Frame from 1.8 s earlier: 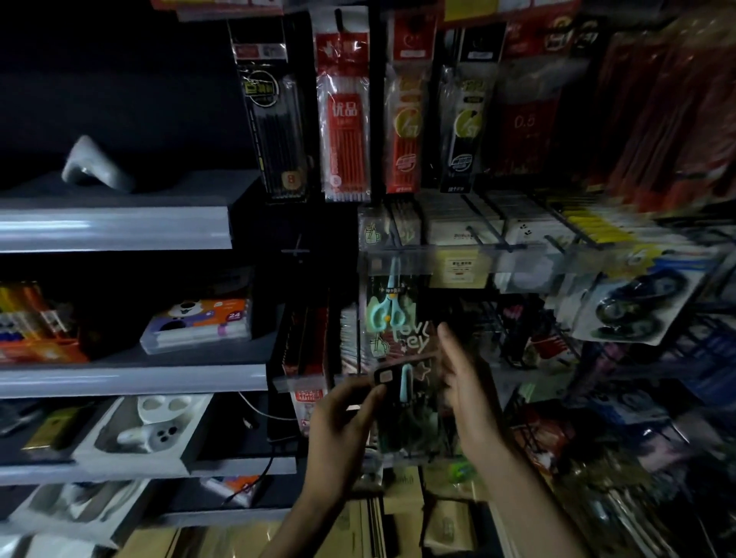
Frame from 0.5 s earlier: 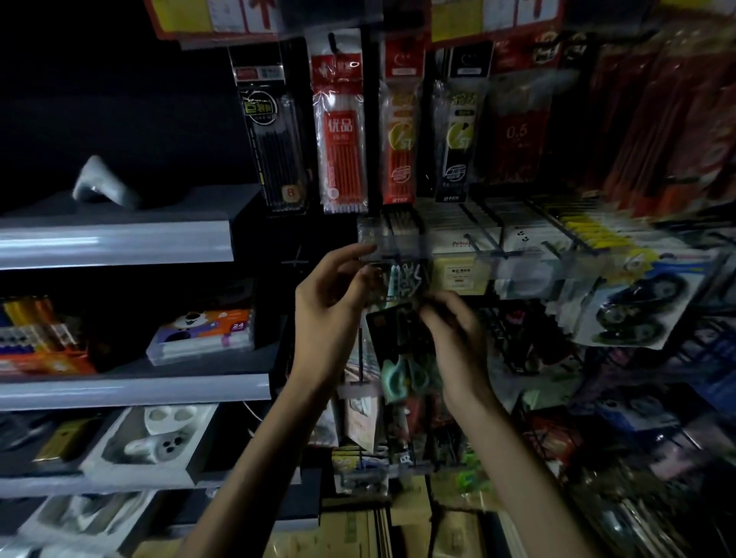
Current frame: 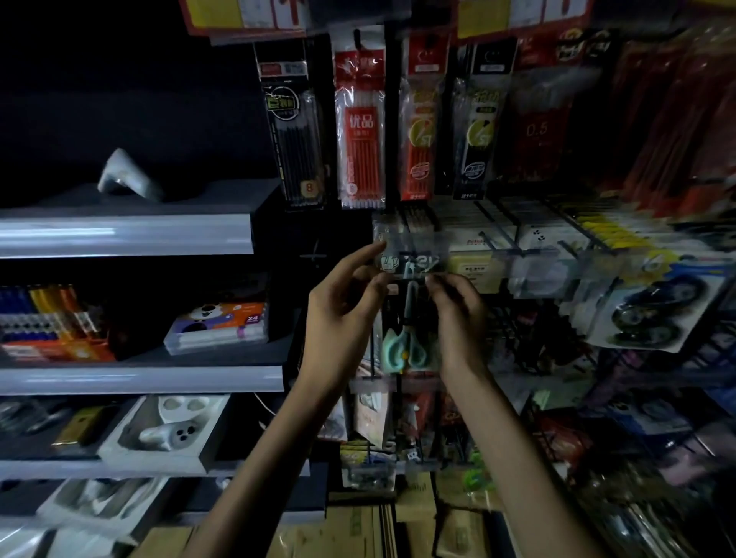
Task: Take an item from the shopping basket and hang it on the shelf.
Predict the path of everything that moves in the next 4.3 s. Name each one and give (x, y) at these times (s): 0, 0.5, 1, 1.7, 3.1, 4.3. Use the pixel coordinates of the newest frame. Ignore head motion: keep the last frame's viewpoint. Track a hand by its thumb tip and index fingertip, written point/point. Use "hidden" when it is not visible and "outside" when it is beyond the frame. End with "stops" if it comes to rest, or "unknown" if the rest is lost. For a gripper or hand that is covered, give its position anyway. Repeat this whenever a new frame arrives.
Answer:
mint green scissors pack: (408, 320) (413, 319) (412, 316) (409, 311) (404, 296) (403, 293)
left hand: (384, 276)/(383, 244) (373, 310)/(379, 294) (390, 344)/(390, 338) (385, 349)/(380, 328) (389, 315)/(383, 316) (387, 314)/(381, 316)
right hand: (433, 276)/(431, 274) (435, 277)/(433, 281) (434, 296)/(436, 291) (421, 353)/(437, 316) (418, 315)/(432, 308) (419, 311)/(431, 309)

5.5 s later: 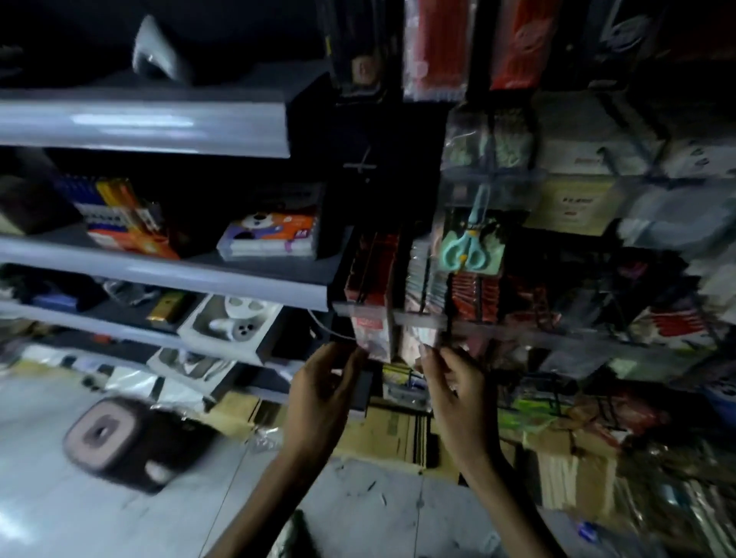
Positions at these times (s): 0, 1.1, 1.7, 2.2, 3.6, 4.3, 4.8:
left hand: (361, 353)/(368, 357) outside outside outside outside outside outside
right hand: (428, 350)/(422, 371) outside outside outside outside outside outside

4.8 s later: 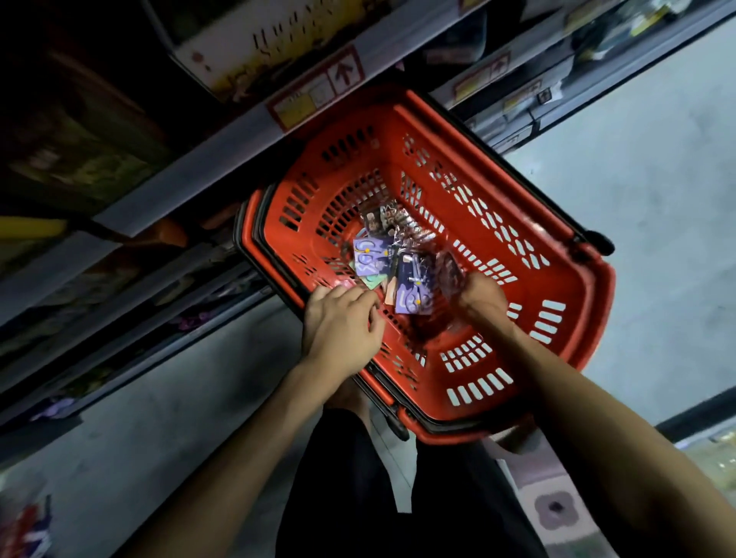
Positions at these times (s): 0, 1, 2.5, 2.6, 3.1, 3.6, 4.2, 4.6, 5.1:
purple scissors pack: (414, 282) hidden (595, 284) (644, 283) (721, 410) outside outside outside outside
pink scissors pack: (450, 280) (537, 229) outside hidden hidden outside outside hidden hidden
left hand: (371, 310)/(371, 312) (431, 278)/(396, 264) (652, 296)/(652, 262) (716, 307)/(702, 264) outside outside outside outside outside
right hand: (451, 286)/(461, 292) (541, 273)/(553, 266) (697, 333)/outside outside outside outside outside outside outside

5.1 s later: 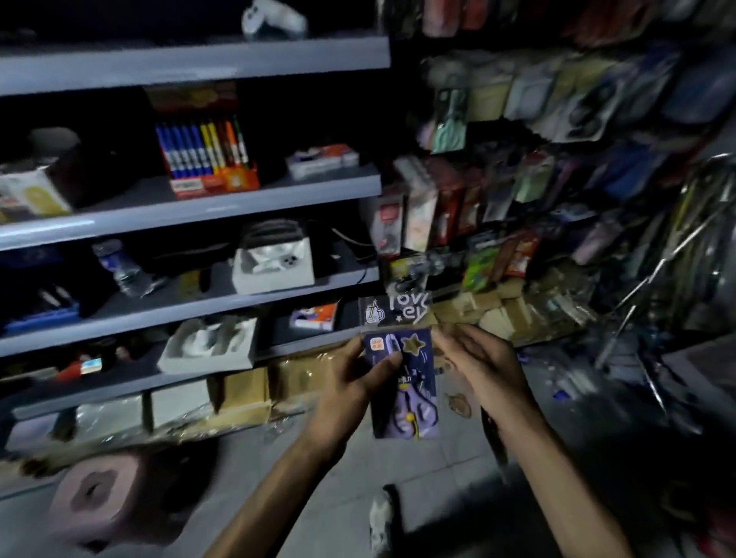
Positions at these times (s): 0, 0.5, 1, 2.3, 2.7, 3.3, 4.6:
purple scissors pack: (401, 375) (460, 240) (483, 182) (483, 119) (475, 115) stops
pink scissors pack: (485, 420) (507, 272) (515, 203) (505, 148) (496, 145) (496, 141) (506, 160)
left hand: (395, 359)/(396, 343) (430, 219)/(432, 221) (457, 163)/(459, 165) (478, 67)/(481, 54) (478, 80)/(477, 56) (478, 82)/(477, 57) (458, 132)/(461, 132)
right hand: (437, 333)/(431, 339) (476, 221)/(473, 220) (493, 163)/(490, 164) (493, 91)/(489, 93) (484, 82)/(480, 85) (484, 82)/(480, 86) (482, 117)/(484, 113)

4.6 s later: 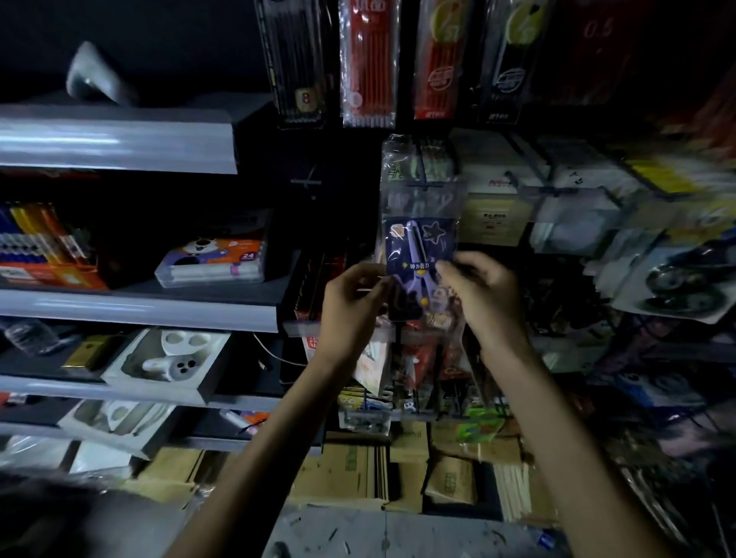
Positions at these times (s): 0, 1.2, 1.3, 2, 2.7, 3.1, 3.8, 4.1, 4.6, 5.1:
purple scissors pack: (419, 259) (415, 216) (412, 222) (414, 217) (421, 213) (430, 197) (430, 197) (430, 197) (430, 197) hidden
pink scissors pack: (466, 351) hidden hidden (437, 327) (438, 331) (428, 342) (417, 328) (440, 321) (438, 314) (426, 277)
left hand: (389, 281)/(394, 282) (392, 264)/(377, 230) (391, 269)/(377, 237) (392, 242)/(383, 252) (394, 247)/(382, 251) (412, 289)/(429, 296) (384, 280)/(390, 275) (387, 254)/(387, 242) (398, 189)/(407, 171) (390, 209)/(404, 165)
right hand: (440, 263)/(445, 258) (421, 263)/(451, 227) (422, 269)/(451, 233) (426, 246)/(443, 262) (424, 244)/(441, 263) (447, 241)/(441, 281) (434, 281)/(430, 288) (454, 274)/(455, 275) (456, 250)/(458, 248) (444, 214)/(441, 218)

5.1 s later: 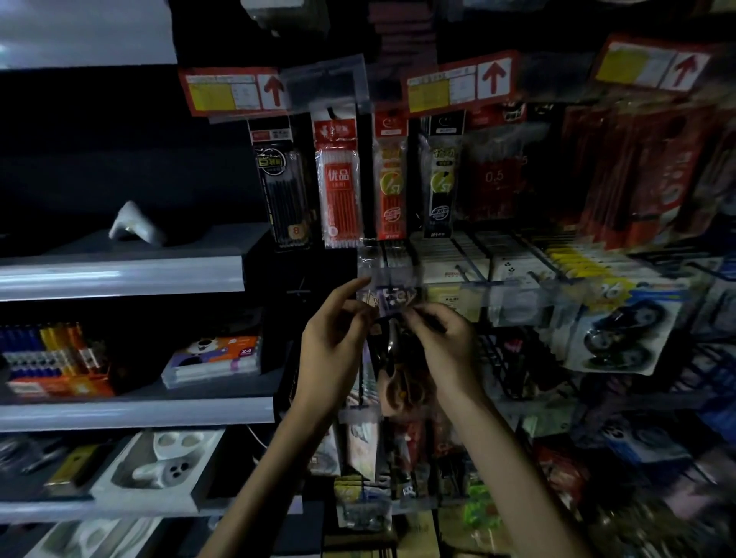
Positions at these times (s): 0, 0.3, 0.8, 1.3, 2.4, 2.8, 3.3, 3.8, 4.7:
pink scissors pack: (400, 359) (397, 352) (397, 350) (395, 352) (390, 351) (388, 347) (385, 347) (382, 328) (386, 325)
left hand: (364, 310)/(371, 278) (361, 318)/(368, 280) (364, 320)/(367, 279) (364, 322)/(368, 280) (363, 357)/(363, 339) (376, 370)/(366, 365) (367, 374)/(359, 363) (367, 355)/(361, 337) (373, 345)/(364, 345)
right hand: (408, 307)/(406, 310) (398, 302)/(399, 308) (401, 298)/(401, 308) (403, 296)/(401, 307) (400, 305)/(403, 316) (406, 334)/(407, 325) (403, 385)/(412, 355) (393, 357)/(408, 327) (404, 340)/(414, 340)

